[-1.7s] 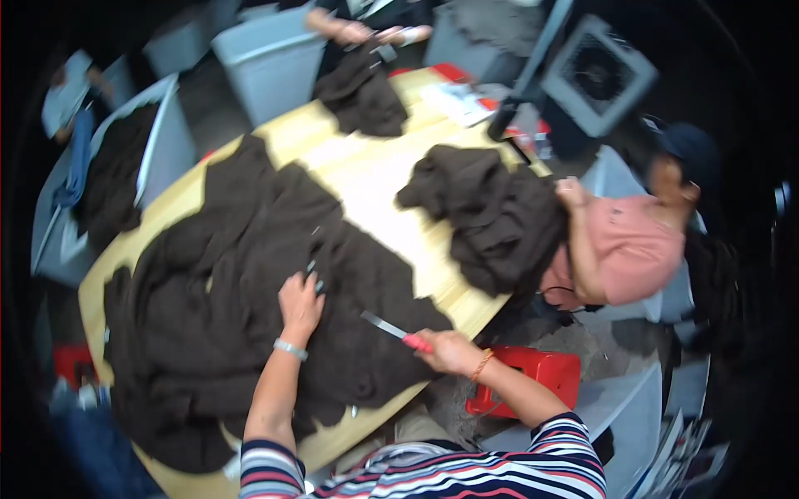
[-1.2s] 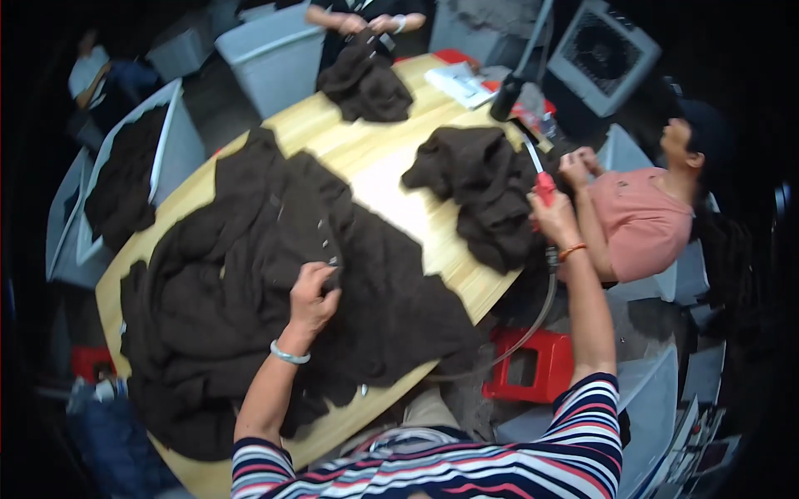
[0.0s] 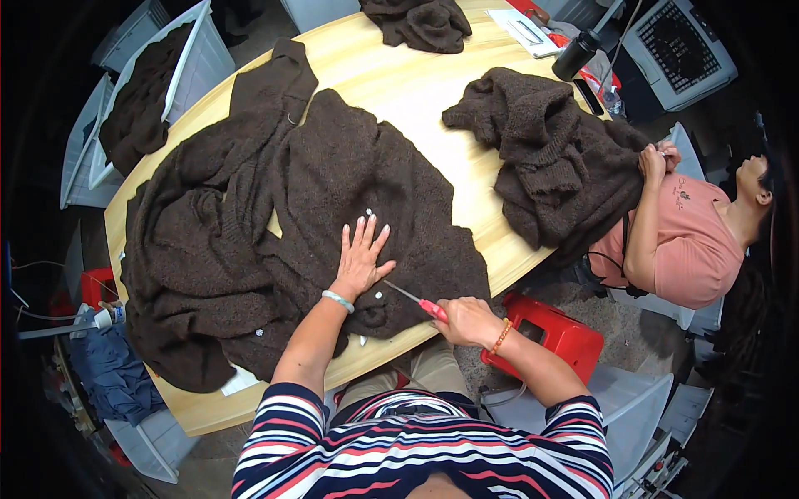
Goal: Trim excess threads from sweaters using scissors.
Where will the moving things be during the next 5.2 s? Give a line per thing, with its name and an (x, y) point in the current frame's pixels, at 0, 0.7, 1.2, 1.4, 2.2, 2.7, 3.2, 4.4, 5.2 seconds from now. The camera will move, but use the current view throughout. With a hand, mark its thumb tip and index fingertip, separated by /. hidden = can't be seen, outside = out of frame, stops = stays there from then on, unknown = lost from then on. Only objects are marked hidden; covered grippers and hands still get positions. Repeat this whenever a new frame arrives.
red-handled air blow gun with metal nozzle: (427, 307) (432, 333) (434, 280) (427, 286) (436, 313) (427, 304) (440, 273) (593, 122) (515, 197)
dark brown buttoned knit sweater: (368, 218) (368, 218) (368, 218) (368, 218) (368, 218) (368, 218) (368, 218) (515, 130) (524, 144)
dark brown buttoned knit sweater: (212, 243) (212, 243) (212, 243) (212, 243) (212, 243) (212, 243) (212, 243) (212, 243) (260, 259)
left hand: (391, 265)/(387, 227) (385, 292)/(385, 260) (382, 241)/(380, 223) (382, 242)/(383, 224) (385, 289)/(385, 263) (382, 264)/(379, 233) (389, 274)/(384, 245) (469, 256)/(474, 228) (381, 286)/(389, 272)
right hand: (434, 320)/(442, 311) (443, 343)/(452, 335) (440, 297)/(449, 288) (438, 301)/(447, 293) (447, 330)/(451, 320) (440, 316)/(449, 308) (445, 291)/(455, 281) (564, 135)/(568, 126) (384, 286)/(383, 258)

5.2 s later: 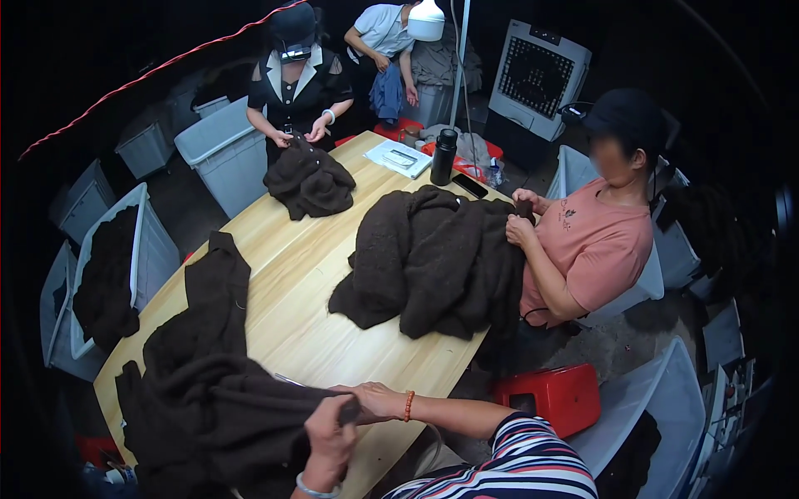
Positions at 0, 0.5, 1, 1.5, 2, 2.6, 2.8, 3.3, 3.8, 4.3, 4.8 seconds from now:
red-handled air blow gun with metal nozzle: (426, 309) (399, 369) (406, 374) (378, 359) (295, 314) (382, 383) (355, 362) (360, 367) (391, 401) (405, 425) (389, 395)
dark brown buttoned knit sweater: (243, 412) (310, 365) (302, 371) (310, 371) (323, 370) (321, 360) stops
left hand: (341, 413)/(341, 401) (362, 407)/(366, 396) (367, 414)/(371, 411) (387, 438)/(388, 430) (372, 439)/(368, 431) (344, 373)/(322, 347) (346, 372)/(325, 347) (348, 371)/(321, 345) (355, 400)/(340, 375) (362, 409)/(347, 385) (338, 371)/(323, 350)
right hand: (350, 416)/(342, 397) (396, 386)/(397, 367) (406, 393)/(403, 372) (397, 367)/(377, 351) (317, 322)/(309, 305) (388, 387)/(392, 377) (363, 372)/(372, 366) (367, 380)/(378, 373) (397, 413)/(403, 402) (413, 436)/(421, 426) (394, 407)/(398, 395)

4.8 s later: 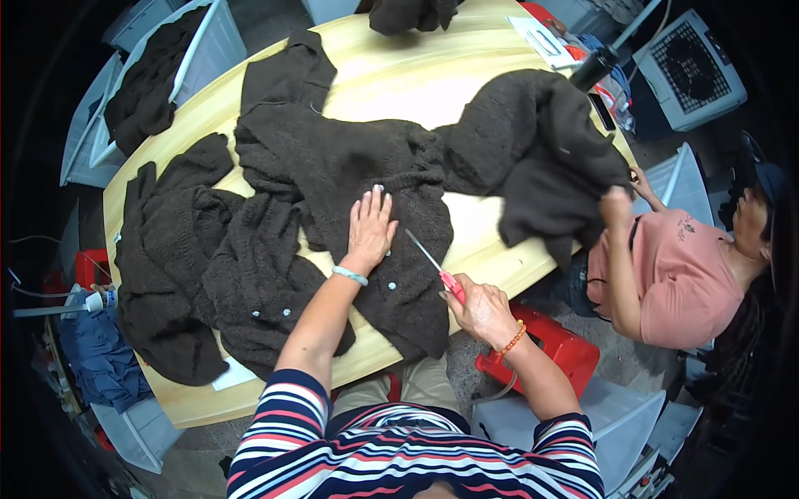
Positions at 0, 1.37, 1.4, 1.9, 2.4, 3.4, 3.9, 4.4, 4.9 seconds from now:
red-handled air blow gun with metal nozzle: (448, 281) (441, 219) (438, 219) (541, 195) (483, 219) (499, 173) (471, 282) (490, 309) (463, 290)
dark brown buttoned knit sweater: (372, 200) (369, 262) (368, 261) (369, 227) (370, 258) (384, 255) (362, 253) stops
left hand: (396, 224)/(391, 193) (307, 169)/(278, 151) (306, 170)/(278, 154) (157, 202)/(153, 181) (265, 211)/(251, 191) (285, 212)/(282, 203) (340, 266)/(344, 236) (439, 313)/(448, 283) (394, 289)/(400, 252)
right hand: (448, 298)/(457, 285) (440, 236)/(447, 213) (438, 237)/(443, 215) (530, 214)/(531, 184) (476, 238)/(479, 215) (496, 196)/(498, 165) (487, 292)/(474, 269) (499, 320)/(493, 299) (470, 301)/(476, 289)

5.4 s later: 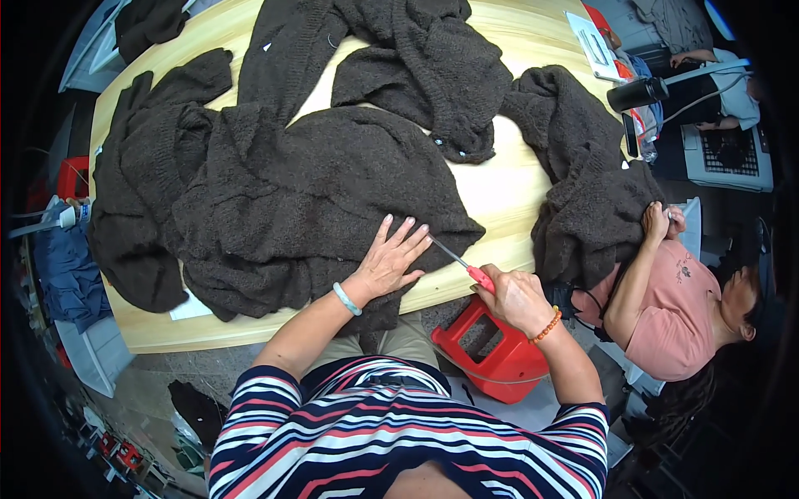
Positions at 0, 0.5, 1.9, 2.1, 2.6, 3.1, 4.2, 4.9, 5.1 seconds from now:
red-handled air blow gun with metal nozzle: (476, 274) (444, 247) (473, 279) (476, 271) (428, 265) (416, 258) (457, 283) (401, 305) (471, 270)
dark brown buttoned knit sweater: (343, 206) (343, 206) (343, 206) (343, 206) (342, 207) (345, 207) (349, 213) (387, 204) (501, 214)
left hand: (421, 274)/(429, 239) (420, 276)/(429, 243) (401, 251)/(406, 225) (354, 209)/(350, 202) (363, 204)/(358, 206) (366, 209)/(369, 214) (398, 243)/(392, 211) (415, 238)/(414, 218) (521, 257)/(536, 212)
right hand: (477, 287)/(483, 274) (449, 262)/(456, 254) (473, 292)/(481, 280) (470, 286)/(477, 269) (432, 279)/(446, 270) (420, 273)/(434, 265) (457, 298)/(468, 289) (413, 315)/(421, 305) (467, 277)/(473, 265)

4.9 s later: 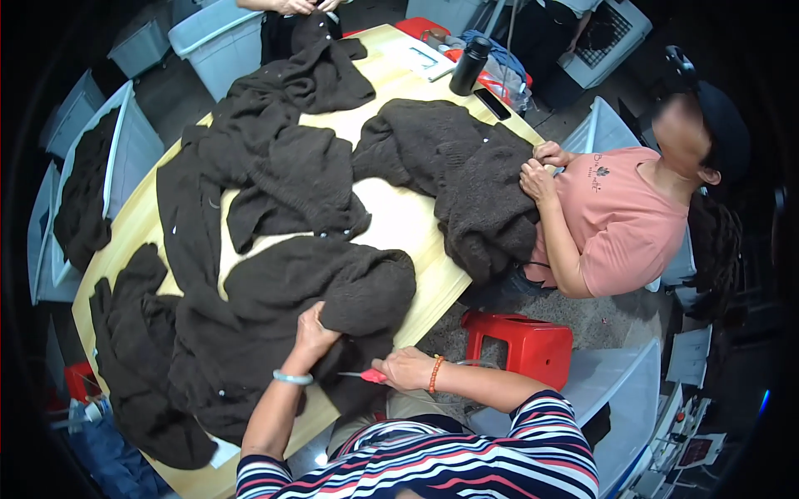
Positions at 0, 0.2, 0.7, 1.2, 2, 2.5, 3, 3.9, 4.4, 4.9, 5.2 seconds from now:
red-handled air blow gun with metal nozzle: (370, 375) (400, 318) (487, 234) (386, 295) (435, 264) (479, 235) (399, 334) (394, 353) (383, 351) (371, 350) (356, 344)
dark brown buttoned knit sweater: (312, 306) (390, 262) (452, 169) stops
dark brown buttoned knit sweater: (287, 162) (287, 162) (284, 172) (281, 227) (274, 217) (289, 246) (304, 259) stops
left hand: (345, 319)/(336, 304) (407, 289)/(394, 248) (343, 251)/(338, 220) (322, 330)/(325, 297) (378, 286)/(362, 244) (226, 326)/(221, 299) (358, 357)/(343, 328) (357, 353)/(349, 327) (354, 357)/(336, 334) (312, 343)/(304, 333) (306, 337)/(298, 327)
right hand: (383, 378)/(387, 367) (399, 326)/(400, 313) (481, 246)/(483, 225) (386, 322)/(381, 292) (322, 297)/(315, 268) (470, 256)/(453, 233) (408, 342)/(395, 321) (399, 358)/(399, 346) (394, 351)/(387, 341) (383, 352)/(378, 341) (365, 348)/(361, 337)

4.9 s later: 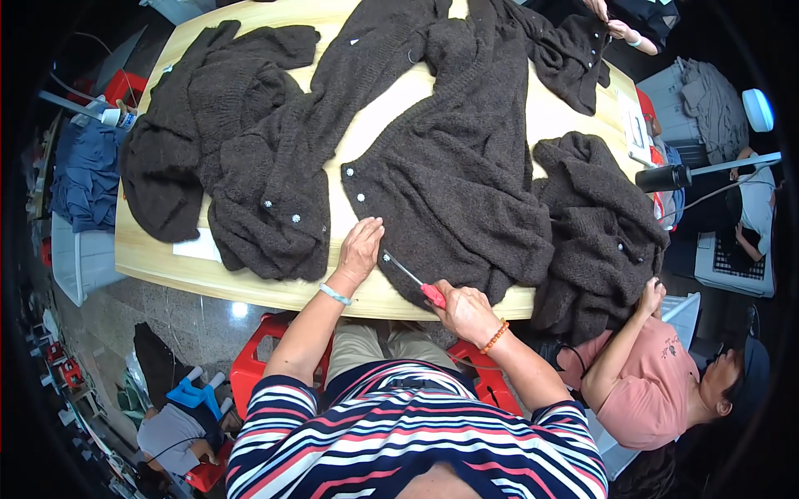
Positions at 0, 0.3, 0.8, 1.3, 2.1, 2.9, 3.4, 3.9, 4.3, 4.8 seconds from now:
red-handled air blow gun with metal nozzle: (428, 292) (424, 276) (411, 241) (406, 250) (436, 294) (466, 260) (513, 261) (477, 147) (426, 144) (544, 204)
dark brown buttoned knit sweater: (456, 175) (456, 175) (456, 175) (456, 175) (456, 175) (476, 162) (496, 153) (441, 216) (450, 214) (471, 222)
left hand: (378, 237)/(383, 224) (381, 228)/(385, 215) (372, 212)/(379, 185) (368, 213)/(374, 186) (388, 266)/(395, 236) (426, 130)/(417, 107) (446, 184)/(436, 176) (387, 257)/(376, 236) (402, 290)/(397, 274) (425, 303)/(422, 282)
right hand: (436, 302)/(441, 290) (429, 286)/(434, 274) (413, 252)/(424, 250) (413, 265)/(425, 261) (440, 306)/(450, 299) (461, 268)/(468, 260) (505, 266)/(512, 259) (460, 165)/(482, 158) (434, 161)/(439, 145) (533, 216)/(543, 202)

